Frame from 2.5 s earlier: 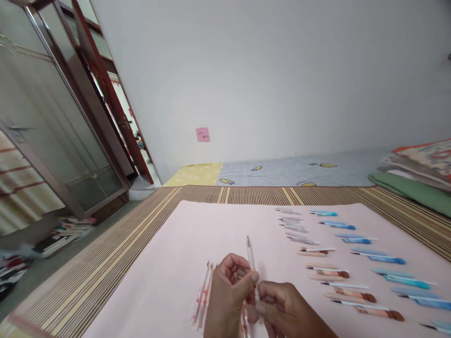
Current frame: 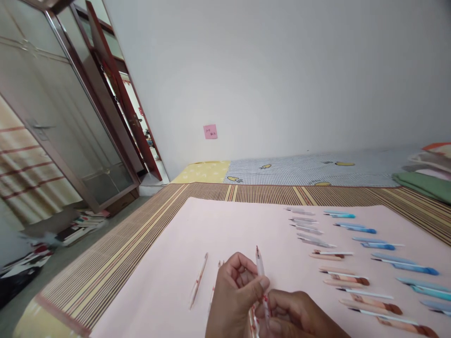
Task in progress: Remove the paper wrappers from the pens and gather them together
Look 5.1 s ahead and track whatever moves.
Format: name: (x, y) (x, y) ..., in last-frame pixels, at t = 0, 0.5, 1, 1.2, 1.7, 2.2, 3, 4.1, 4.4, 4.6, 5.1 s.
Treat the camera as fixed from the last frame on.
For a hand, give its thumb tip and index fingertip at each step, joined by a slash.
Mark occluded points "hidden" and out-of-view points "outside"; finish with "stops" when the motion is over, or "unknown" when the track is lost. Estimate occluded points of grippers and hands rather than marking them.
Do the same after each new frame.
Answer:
white pen with pink pattern: (264, 286) (265, 289) (257, 273) (268, 272) (287, 278) (289, 276) (296, 276) (294, 281) (295, 282) (293, 283) (294, 278)
left hand: (270, 277)/(256, 276) (277, 279)/(261, 274) (262, 261)/(252, 269) (260, 262)/(258, 262) (275, 268)/(273, 272) (269, 264)/(268, 269) (274, 265)/(270, 265) (283, 267)/(274, 280) (284, 272)/(281, 267) (279, 265)/(273, 279) (273, 264)/(273, 263)

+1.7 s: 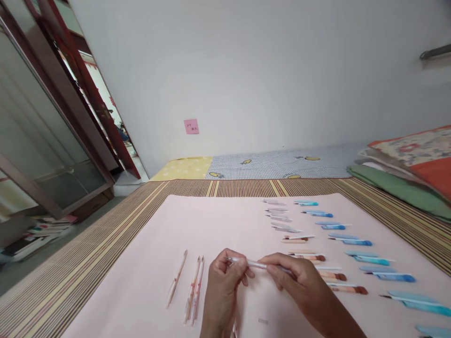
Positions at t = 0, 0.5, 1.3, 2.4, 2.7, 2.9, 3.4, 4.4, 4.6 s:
white pen with pink pattern: (258, 266) (259, 264) (265, 263) (264, 268) (265, 269) (263, 270) (264, 265) (270, 281) (270, 299)
left hand: (247, 258)/(246, 262) (242, 255)/(242, 260) (246, 256)/(244, 256) (254, 256)/(247, 269) (255, 261)/(253, 257) (251, 255)/(246, 269) (246, 255)/(246, 253) (213, 248)/(214, 252) (209, 248)/(210, 250)
right hand: (265, 263)/(256, 267) (266, 263)/(257, 265) (271, 267)/(266, 266) (267, 271)/(267, 278) (269, 273)/(269, 279) (265, 271)/(269, 281) (267, 266)/(266, 279) (276, 283)/(281, 295) (276, 316)/(274, 315)

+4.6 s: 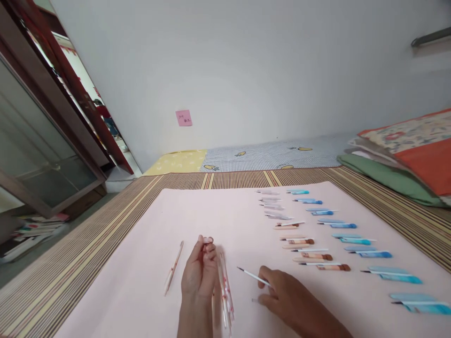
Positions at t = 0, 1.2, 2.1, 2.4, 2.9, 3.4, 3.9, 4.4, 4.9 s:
white pen with pink pattern: (261, 281) (266, 263) (283, 247) (283, 247) (280, 250) (281, 240) (272, 254) (269, 257) (266, 259)
small metal pen spring: (255, 300) (257, 279) (258, 244) (258, 244) (259, 247) hidden hidden hidden hidden
left hand: (203, 239)/(204, 240) (213, 240)/(211, 238) (239, 245)/(235, 243) (245, 247)/(242, 244) (247, 244)/(243, 246) (243, 245)/(246, 246) (234, 242)/(234, 243) (245, 240)/(240, 249) (254, 246)/(251, 253)
right hand: (267, 296)/(265, 294) (271, 274)/(263, 275) (263, 245)/(263, 249) (264, 245)/(263, 249) (265, 247)/(265, 254) (279, 237)/(276, 252) (272, 253)/(271, 264) (274, 256)/(270, 263) (267, 259)/(267, 264)

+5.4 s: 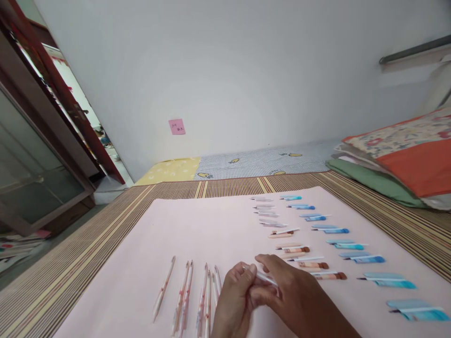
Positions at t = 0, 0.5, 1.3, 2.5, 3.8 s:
white pen with pink pattern: (263, 277) (257, 264) (256, 260) (250, 260) (248, 260)
left hand: (256, 263)/(258, 275) (238, 255)/(240, 262) (234, 255)/(235, 254) (229, 252)/(231, 252) (230, 253)/(230, 252)
right hand: (265, 281)/(255, 264) (275, 266)/(271, 266) (273, 260)/(278, 277) (263, 263)/(262, 262) (262, 262)/(258, 263)

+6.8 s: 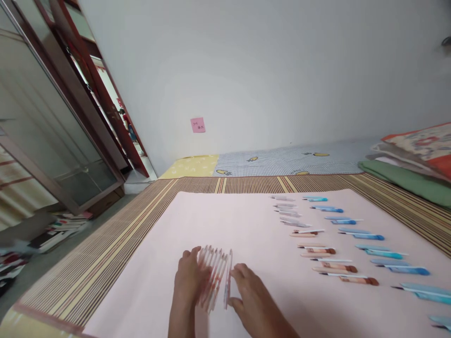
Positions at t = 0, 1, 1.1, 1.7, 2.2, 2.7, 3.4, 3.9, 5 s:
white pen with pink pattern: (228, 279) (222, 271) (222, 268) hidden hidden hidden hidden hidden hidden
bunch of pink patterned pens: (211, 277) (211, 274) (212, 273) (207, 277) (211, 284) (214, 281) (221, 270) (231, 271) (215, 273)
white pen refill: (341, 274) (341, 274) (341, 274) (341, 274) (341, 274) (341, 274) (341, 274) (341, 274) (328, 282)
left hand: (201, 267)/(200, 249) (202, 270)/(201, 260) (202, 268)/(201, 260) (197, 261)/(198, 256) (199, 263)/(201, 260) (204, 271)/(202, 259) (218, 242)/(212, 240) (234, 242)/(227, 236) (256, 245)/(251, 241)
right hand: (236, 302)/(225, 276) (215, 309)/(212, 287) (217, 305)/(213, 286) (205, 287)/(198, 257) (210, 272)/(202, 255) (220, 261)/(213, 246) unknown

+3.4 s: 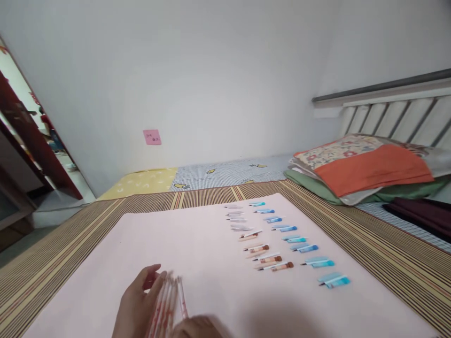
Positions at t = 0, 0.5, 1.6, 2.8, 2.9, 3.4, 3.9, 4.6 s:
bunch of pink patterned pens: (166, 305) (178, 301) (158, 311) stops
peach and brown pen barrel: (283, 267) (283, 267) hidden (277, 265) (275, 266) (251, 262) (228, 249) (230, 239)
white pen refill: (271, 267) (271, 267) (266, 279) (265, 268) (265, 268) hidden hidden hidden
left hand: (165, 271)/(161, 269) (183, 265)/(178, 261) (205, 263)/(202, 260) (224, 265)/(223, 265) (224, 265)/(224, 265) (234, 269)/(231, 262) (215, 257)/(212, 254) (206, 254)/(217, 258)

